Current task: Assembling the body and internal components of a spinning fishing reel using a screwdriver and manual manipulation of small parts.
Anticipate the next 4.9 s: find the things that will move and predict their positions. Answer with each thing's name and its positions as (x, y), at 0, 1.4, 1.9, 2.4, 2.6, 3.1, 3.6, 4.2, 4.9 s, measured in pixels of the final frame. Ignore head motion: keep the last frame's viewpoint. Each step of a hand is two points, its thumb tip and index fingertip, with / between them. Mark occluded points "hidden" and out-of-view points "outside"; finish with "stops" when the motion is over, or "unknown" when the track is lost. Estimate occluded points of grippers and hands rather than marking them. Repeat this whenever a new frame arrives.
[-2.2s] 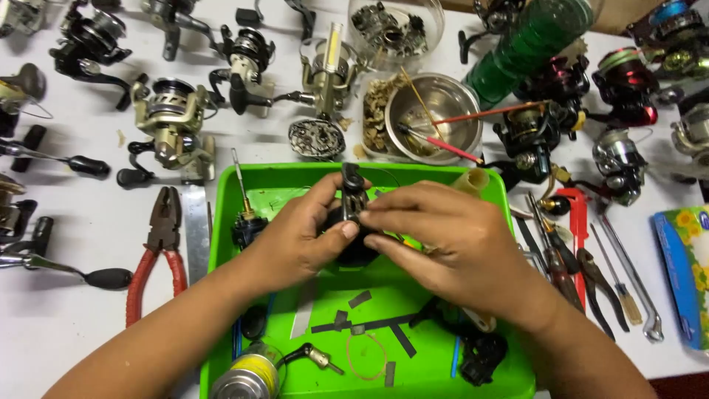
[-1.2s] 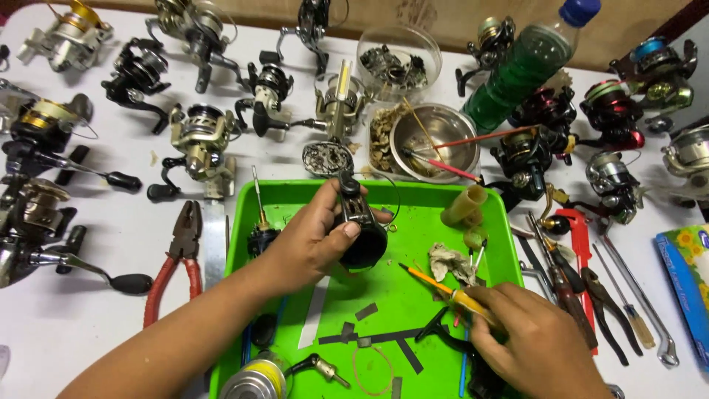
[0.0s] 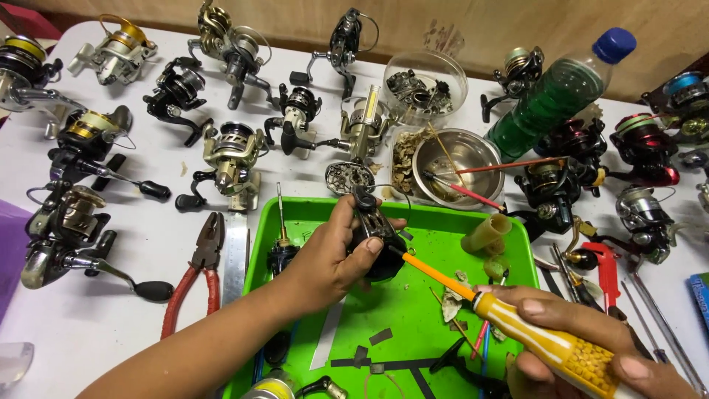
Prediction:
yellow-handled screwdriver: (510, 319) (477, 346) (477, 347) (485, 337) (479, 340) (481, 332) (481, 332) (490, 318) (496, 292)
left hand: (381, 241)/(380, 213) (393, 268)/(377, 232) (393, 262)/(376, 238) (398, 264)/(383, 231) (398, 263)/(382, 241) (397, 260)/(382, 233) (395, 259)/(380, 228) (397, 258)/(379, 233) (395, 252)/(365, 207)
right hand: (622, 353)/(530, 312) (475, 392)/(488, 345) (474, 393)/(488, 343) (484, 397)/(516, 325) outside/(524, 349) outside/(554, 353) outside/(574, 362) (536, 392)/(589, 356) (523, 331)/(573, 328)

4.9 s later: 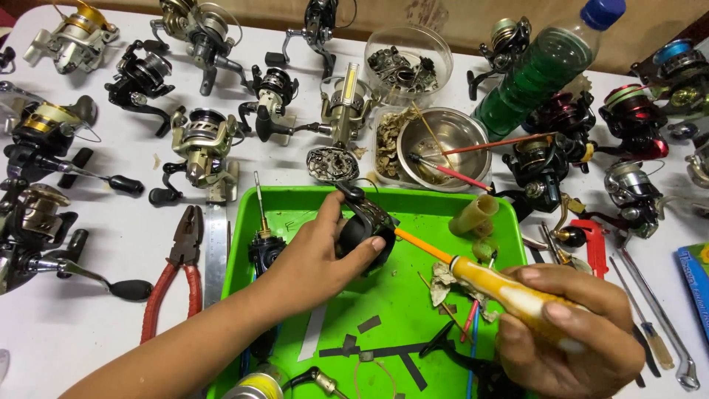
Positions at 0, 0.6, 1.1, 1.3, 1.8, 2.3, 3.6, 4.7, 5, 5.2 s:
black reel rotor with bail wire: (367, 227) (359, 220) (354, 212) (355, 214) (353, 218) (339, 213) stops
yellow-handled screwdriver: (483, 279) (484, 258) (472, 257) (476, 255) (470, 257) (453, 263) (450, 263) (449, 262) (445, 258) (446, 264)
left hand: (380, 241)/(349, 194) (381, 244)/(347, 196) (379, 237)/(346, 192) (380, 239)/(351, 198) (375, 234)/(350, 201) (366, 230)/(325, 220) (363, 225)/(322, 214) stops
right hand: (512, 318)/(563, 313) (503, 296)/(517, 247) (497, 291)/(502, 266) (504, 289)/(507, 256) (497, 290)/(497, 263) (470, 287)/(481, 273) (479, 290)/(484, 259) (474, 293)/(488, 267) (466, 292)/(497, 267) (467, 300)/(479, 274)

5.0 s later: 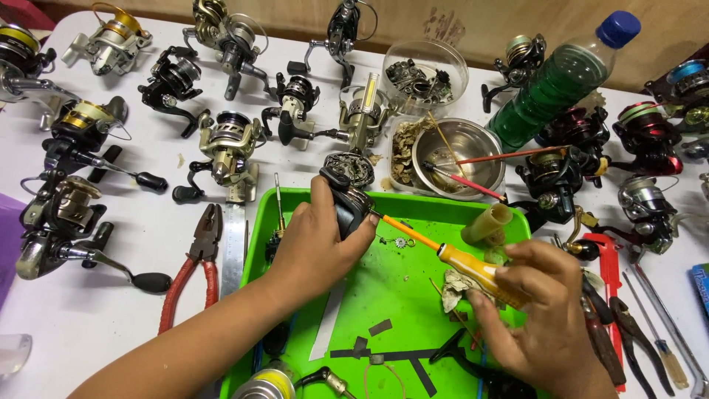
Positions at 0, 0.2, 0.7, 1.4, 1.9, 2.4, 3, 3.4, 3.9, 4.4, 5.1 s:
black reel rotor with bail wire: (349, 207) (352, 211) (353, 212) (355, 215) (356, 215) (356, 209) (383, 237) (399, 275) (400, 283) (391, 287) (395, 291)
yellow-handled screwdriver: (459, 260) (459, 267) (459, 268) (464, 268) (462, 273) (491, 268) (444, 331) (440, 311) stops
left hand: (374, 220)/(333, 209) (376, 225)/(337, 211) (377, 225)/(337, 213) (378, 228)/(338, 213) (378, 230)/(339, 214) (384, 224)/(345, 209) (400, 278)/(407, 209) (406, 322)/(430, 253) (402, 327)/(426, 263) (408, 316)/(407, 293) (419, 321)/(404, 284)
right hand: (479, 295)/(510, 271) (479, 304)/(492, 278) (474, 300)/(492, 280) (482, 295)/(494, 273) (488, 298)/(483, 271) (514, 295)/(506, 261) (461, 351)/(453, 329) (451, 276)/(442, 236) (430, 258)/(423, 237) (417, 277)/(416, 261) (433, 278)/(430, 272)

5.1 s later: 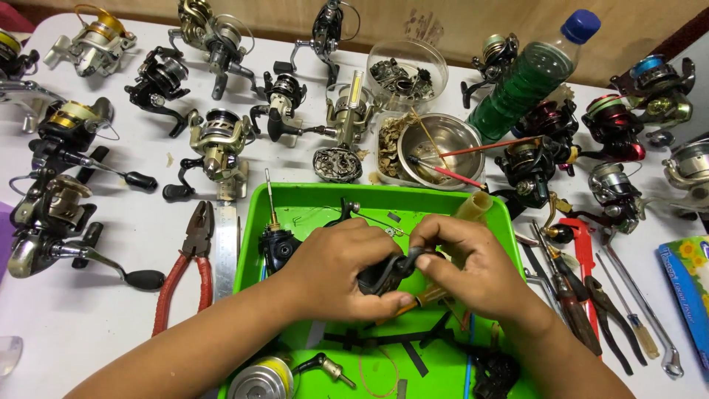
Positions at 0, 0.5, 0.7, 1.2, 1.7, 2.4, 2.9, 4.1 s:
small pink paintbrush: (466, 317) (466, 317) (466, 317) (466, 317) (476, 298) (489, 290) (552, 237) (513, 235)
left hand: (408, 299)/(392, 266) (409, 291)/(388, 264) (407, 285)/(387, 264) (410, 283)/(388, 262) stops
right hand: (419, 259)/(416, 254) (426, 256)/(422, 260) (422, 257)/(417, 259) (545, 196)/(540, 189) (505, 285)/(485, 273) (503, 267)/(503, 269) (524, 243)/(524, 233) (496, 242)/(498, 234)

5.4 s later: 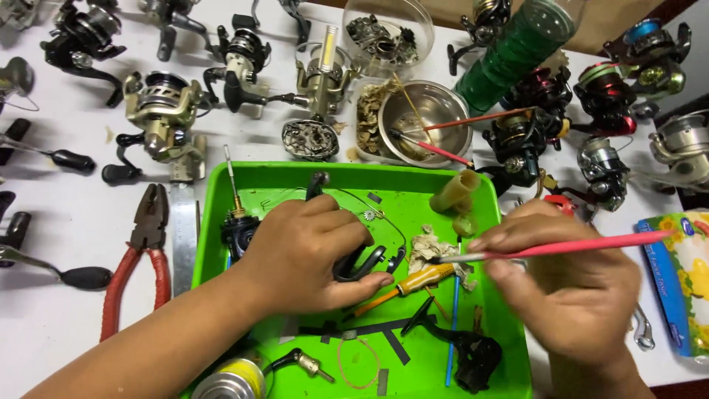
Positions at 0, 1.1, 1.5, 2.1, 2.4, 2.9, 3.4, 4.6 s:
black reel rotor with bail wire: (357, 260) (355, 263) (355, 261) (354, 259) (355, 257) (359, 259) (355, 256) (327, 220)
small pink paintbrush: (554, 247) (451, 272) (457, 283) (467, 284) (439, 291) (442, 262) (497, 240) (436, 236)
left hand: (388, 277)/(351, 252) (386, 279)/(348, 254) (384, 277)/(344, 255) (383, 274)/(344, 254) (382, 271)/(344, 254) (384, 272)/(344, 248) (386, 271)/(345, 247) (328, 168)/(358, 212)
right hand: (490, 260)/(499, 247) (403, 271)/(402, 262) (407, 266)/(407, 265) (408, 264)/(410, 263) (394, 268)/(394, 267) (404, 253)/(399, 251) (435, 249)/(443, 240) (387, 218)/(381, 220)

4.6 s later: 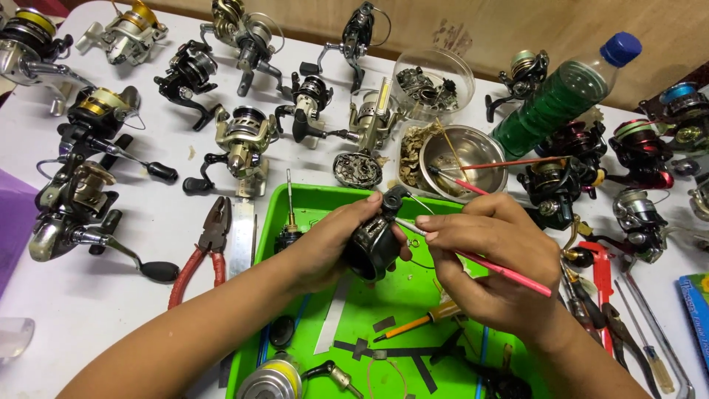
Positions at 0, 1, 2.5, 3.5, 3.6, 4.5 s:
black reel rotor with bail wire: (374, 241) (376, 244) (397, 267) (397, 280) (397, 279) (400, 287)
small pink paintbrush: (479, 259) (479, 257) (511, 297) hidden hidden hidden
left hand: (380, 195)/(402, 236) (383, 197)/(406, 238) (402, 246)/(411, 277) (419, 282)/(397, 285) (417, 293)/(404, 285) (416, 302)/(392, 296)
right hand: (435, 240)/(430, 241) (439, 233)/(435, 238) (542, 301)/(526, 281) (430, 272)/(426, 261) (429, 275)/(428, 265) (428, 288)/(422, 274)

